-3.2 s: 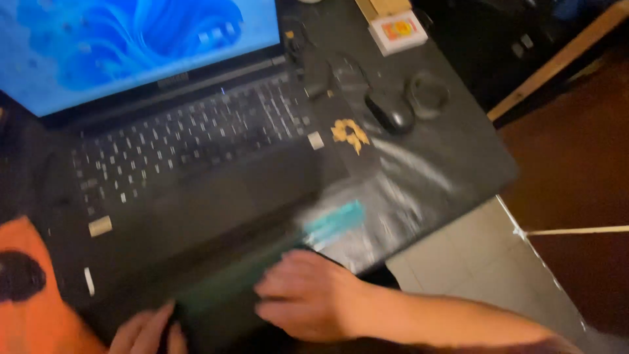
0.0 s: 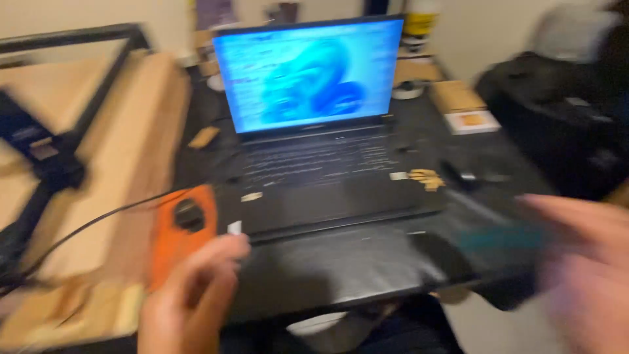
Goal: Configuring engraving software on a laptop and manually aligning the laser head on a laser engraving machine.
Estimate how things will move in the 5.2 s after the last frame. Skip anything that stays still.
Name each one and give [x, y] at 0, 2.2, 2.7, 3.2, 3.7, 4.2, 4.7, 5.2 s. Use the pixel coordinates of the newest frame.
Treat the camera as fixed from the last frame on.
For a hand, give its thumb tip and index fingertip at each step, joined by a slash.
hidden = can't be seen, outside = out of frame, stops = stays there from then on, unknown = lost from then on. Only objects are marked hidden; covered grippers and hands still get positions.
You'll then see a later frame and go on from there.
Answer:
translucent teal ruler: [521, 239] [541, 219] [530, 211] [532, 208] [540, 197] [543, 207] stops
black computer mouse: [459, 174] [459, 174] [459, 174] [459, 174] [459, 174] [461, 159] stops
right hand: [521, 253]/[494, 202] [504, 230]/[511, 212] [510, 214]/[514, 218] [533, 231]/[514, 212] [512, 200]/[502, 179] [454, 158]/[456, 145] [452, 164]/[454, 149] [458, 165]/[461, 146]

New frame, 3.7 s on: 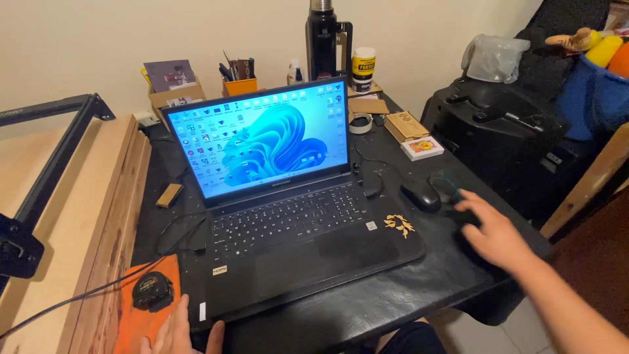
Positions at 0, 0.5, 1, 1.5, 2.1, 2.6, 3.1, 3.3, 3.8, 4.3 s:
black computer mouse: [421, 195] [420, 192] [421, 195] [424, 191] [438, 213] [431, 214] stops
right hand: [469, 230]/[457, 211] [413, 196]/[412, 183] [412, 202]/[412, 187] [418, 202]/[417, 184] [429, 224]/[429, 205] stops

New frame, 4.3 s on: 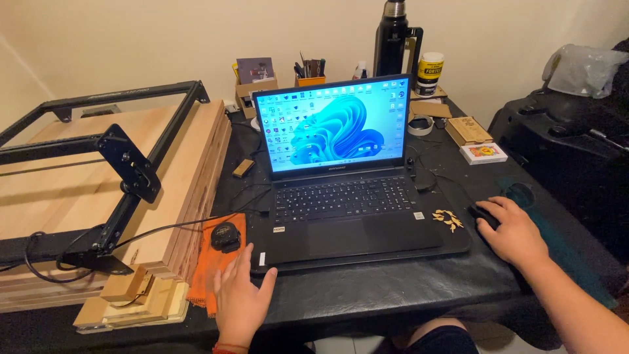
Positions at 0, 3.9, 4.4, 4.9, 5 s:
left hand: [273, 269]/[251, 245] [155, 286]/[138, 257] [275, 278]/[279, 260] [284, 267]/[278, 245] [284, 268]/[280, 245]

